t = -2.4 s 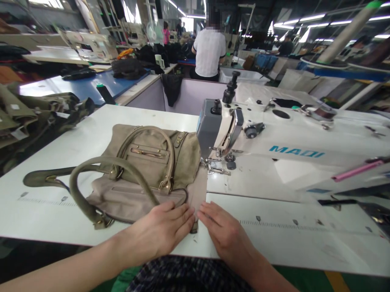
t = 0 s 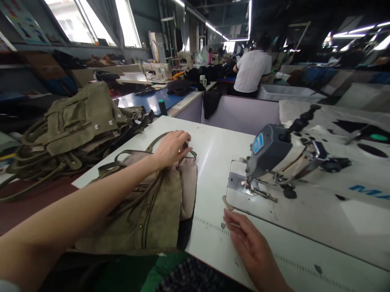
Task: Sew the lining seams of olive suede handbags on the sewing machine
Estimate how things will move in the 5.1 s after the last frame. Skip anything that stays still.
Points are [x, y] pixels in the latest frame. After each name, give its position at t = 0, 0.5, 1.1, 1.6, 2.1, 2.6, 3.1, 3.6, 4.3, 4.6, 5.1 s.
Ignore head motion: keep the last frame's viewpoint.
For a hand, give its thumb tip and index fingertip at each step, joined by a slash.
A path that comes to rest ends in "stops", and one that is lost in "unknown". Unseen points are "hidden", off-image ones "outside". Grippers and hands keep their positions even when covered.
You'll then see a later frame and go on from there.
olive suede handbag: [143, 207] [134, 211] [132, 197] [131, 196] [132, 197] [140, 210] [189, 181] [186, 195] [188, 193] [194, 183] [199, 180]
left hand: [194, 156]/[192, 146] [182, 184]/[175, 171] [185, 158]/[192, 147] [196, 178]/[192, 167] [195, 178]/[188, 170] [202, 183]/[198, 176] [240, 173]/[239, 168] [242, 181]/[241, 177] [242, 180]/[243, 177] [239, 167]/[243, 167] [224, 180]/[233, 182]
right hand: [231, 228]/[224, 211] [187, 231]/[175, 216] [184, 236]/[177, 206] [182, 233]/[169, 234] [183, 253]/[173, 237] [191, 260]/[187, 276] [239, 229]/[234, 239] [249, 256]/[243, 266] [247, 253]/[239, 260] [249, 237]/[241, 242] [245, 235]/[232, 233]

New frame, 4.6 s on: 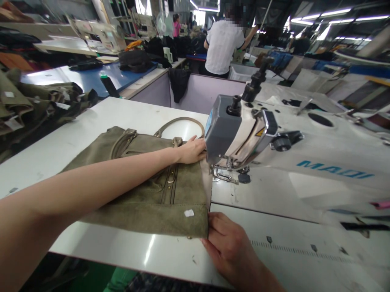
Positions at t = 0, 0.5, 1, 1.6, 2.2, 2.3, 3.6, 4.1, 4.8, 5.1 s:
olive suede handbag: [143, 182] [147, 178] [113, 226] [114, 231] [127, 225] [131, 214] [145, 173] [117, 220] [131, 202] [135, 187]
left hand: [202, 153]/[207, 153] [183, 171]/[194, 172] outside [169, 232]/[204, 218] [187, 258]/[209, 230] [191, 245]/[211, 223] unknown
right hand: [205, 235]/[196, 242] [201, 233]/[187, 233] [196, 269]/[176, 261] [197, 287]/[177, 270] outside/[184, 276] [207, 281]/[191, 264] [209, 202]/[197, 190] [192, 260]/[178, 250] [207, 233]/[194, 228] [210, 211]/[197, 209]

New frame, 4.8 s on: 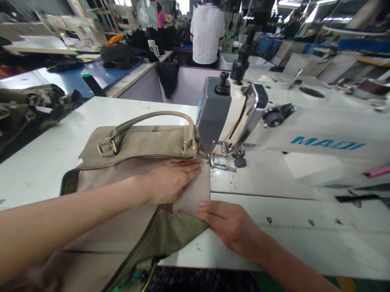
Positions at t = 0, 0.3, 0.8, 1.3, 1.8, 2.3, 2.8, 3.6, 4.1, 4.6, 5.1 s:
olive suede handbag: [128, 199] [131, 184] [132, 188] [122, 192] [127, 192] [130, 188] [130, 188] [131, 186] [144, 167] [149, 164] [149, 160]
left hand: [181, 186]/[203, 170] [191, 169]/[203, 160] outside/[193, 222] [180, 250]/[199, 238] [163, 255]/[191, 234] [155, 250]/[187, 223] [154, 249]/[194, 209] [164, 249]/[202, 207] [181, 202]/[201, 184] [187, 202]/[201, 198] [188, 196]/[203, 193]
right hand: [208, 220]/[196, 217] [210, 199]/[197, 199] [205, 236]/[193, 235] [207, 242]/[190, 241] [214, 212]/[200, 211] [217, 201]/[207, 193] [209, 197]/[199, 196] [208, 197]/[197, 198] [208, 189]/[197, 189] [208, 201]/[198, 198] [216, 204]/[199, 195]

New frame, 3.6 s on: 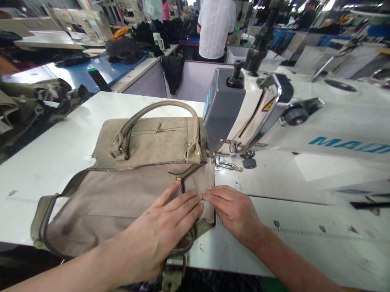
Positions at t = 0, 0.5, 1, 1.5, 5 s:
olive suede handbag: [134, 182] [147, 164] [153, 161] [153, 157] hidden
left hand: [166, 247]/[206, 207] [184, 200]/[206, 183] [190, 201]/[205, 198] [192, 195]/[208, 192] outside
right hand: [212, 196]/[201, 197] [212, 189]/[201, 188] [212, 201]/[202, 197] [221, 204]/[203, 194] unknown

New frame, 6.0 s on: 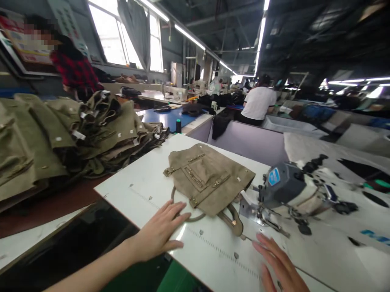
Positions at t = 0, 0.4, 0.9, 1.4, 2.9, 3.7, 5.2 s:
olive suede handbag: [207, 178] [202, 185] [190, 180] [195, 187] [163, 200] [175, 201] [180, 221]
left hand: [187, 240]/[193, 211] [185, 246]/[176, 251] [180, 247]/[183, 231] unknown
right hand: [261, 257]/[249, 238] [220, 231]/[199, 209] [212, 161]/[203, 158] [226, 126]/[215, 129] [215, 181]/[217, 178] [222, 215]/[227, 210] [243, 272]/[226, 249]

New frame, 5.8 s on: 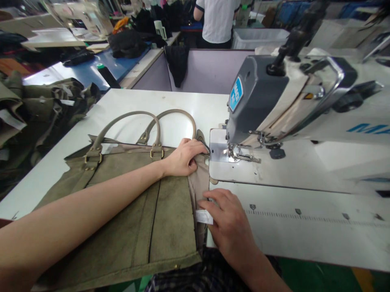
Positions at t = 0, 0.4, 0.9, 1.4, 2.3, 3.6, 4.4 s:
left hand: [191, 164]/[206, 156] [201, 162]/[203, 156] [192, 157]/[199, 154] [198, 166]/[204, 157] [207, 163]/[203, 156] stops
right hand: [214, 213]/[197, 206] [212, 204]/[202, 195] [215, 204]/[205, 194] [219, 207]/[211, 195] [193, 247]/[192, 219] [213, 240]/[194, 226] [209, 237]/[195, 234]

